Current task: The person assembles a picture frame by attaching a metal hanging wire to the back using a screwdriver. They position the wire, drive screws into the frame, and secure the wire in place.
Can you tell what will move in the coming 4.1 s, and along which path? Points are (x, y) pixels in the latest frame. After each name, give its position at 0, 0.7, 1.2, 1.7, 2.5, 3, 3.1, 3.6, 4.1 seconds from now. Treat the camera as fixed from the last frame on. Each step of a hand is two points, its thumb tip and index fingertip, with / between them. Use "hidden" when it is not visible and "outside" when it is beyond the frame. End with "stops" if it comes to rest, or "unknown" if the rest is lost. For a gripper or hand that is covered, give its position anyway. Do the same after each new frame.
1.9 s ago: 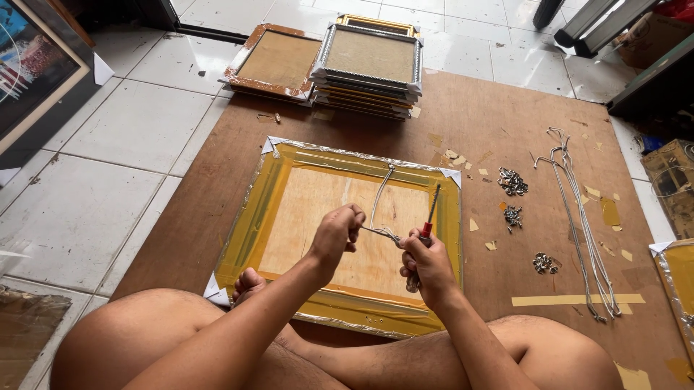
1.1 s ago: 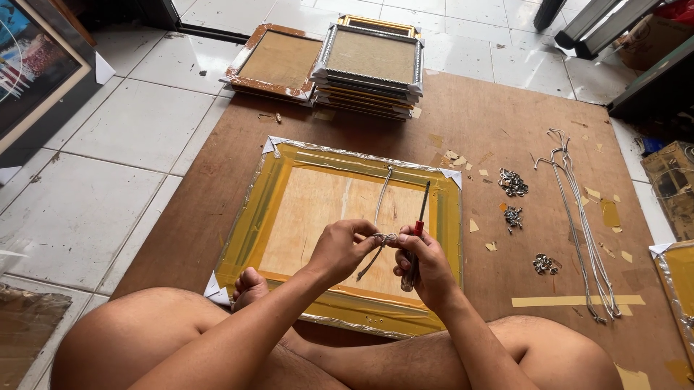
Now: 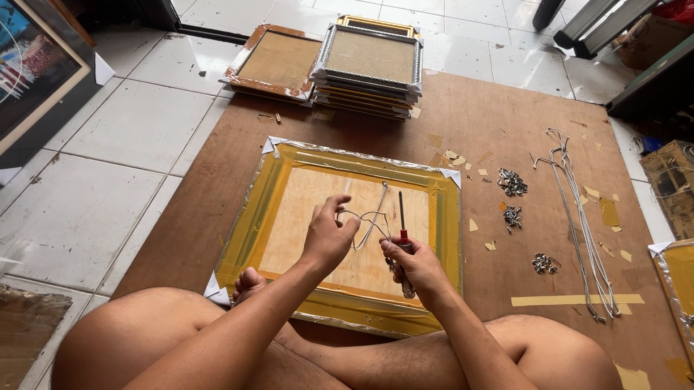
red-collared screwdriver: (404, 243) (411, 241) (429, 240) (408, 250) (403, 262) stops
silver hanging cord: (370, 221) (374, 220) (376, 220) (379, 216) (376, 219) (374, 220) (372, 222) (361, 232) (390, 241)
left hand: (356, 222)/(349, 200) (383, 254)/(387, 236) (371, 254)/(368, 237) (381, 243)/(376, 237) (370, 243)/(375, 232) (369, 245)/(371, 237) (364, 260)/(367, 249) (343, 263)/(344, 266) (380, 277)/(382, 272)
right hand: (382, 243)/(384, 244) (387, 243)/(390, 235) (404, 241)/(417, 228) (395, 258)/(401, 232) (389, 239)/(384, 234) (400, 240)/(399, 233) (406, 247)/(404, 240) (389, 267)/(401, 260) (403, 232)/(387, 240)

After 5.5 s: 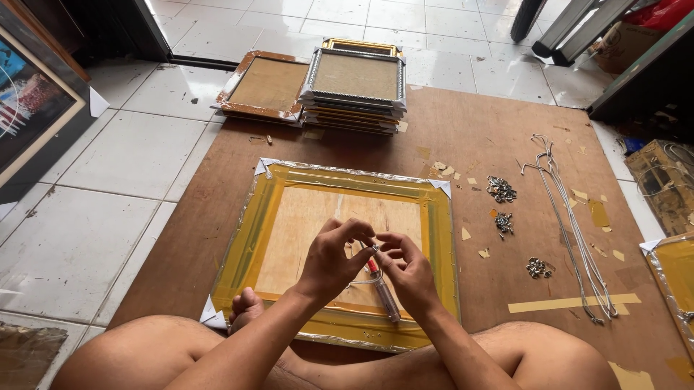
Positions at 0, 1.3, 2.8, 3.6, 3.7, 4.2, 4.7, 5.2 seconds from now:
silver hanging cord: (367, 277) (366, 274) (367, 222) (357, 220) (309, 220) (331, 213) (336, 234) (335, 225)
small metal hanger ring: (374, 248) (378, 247) (432, 227) (431, 231) (424, 236) (393, 260) stops
left hand: (372, 250)/(374, 237) (375, 252)/(367, 231) (304, 215)/(293, 210) (292, 211)/(289, 223) (268, 207)/(265, 222) (330, 189)/(318, 217) (366, 242)/(378, 246) (262, 201)/(270, 198)
right hand: (375, 252)/(378, 236) (383, 245)/(380, 251) (433, 232)/(428, 233) (431, 236)/(427, 238) (445, 239)/(440, 240) (396, 260)/(394, 254) (370, 256)/(356, 263) (407, 241)/(399, 252)

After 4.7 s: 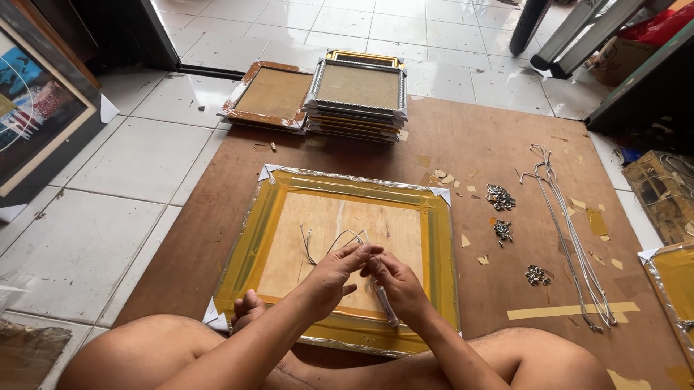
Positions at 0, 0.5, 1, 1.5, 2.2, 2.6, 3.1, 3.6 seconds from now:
silver hanging cord: (338, 239) (337, 231) (399, 237) (523, 253) (589, 228) (585, 227) hidden hidden
left hand: (368, 247)/(380, 252) (267, 206)/(275, 204) (298, 206)/(294, 213) (441, 191)/(442, 195) (589, 158)/(585, 142) (614, 182)/(571, 153) (515, 195)/(474, 173) (339, 223)/(338, 186)
right hand: (372, 261)/(358, 268) (408, 247)/(400, 258) (520, 265)/(513, 269) (626, 319)/(620, 312) (619, 313)/(614, 302) (615, 312)/(619, 301) (622, 316)/(620, 312) (462, 221)/(460, 224)

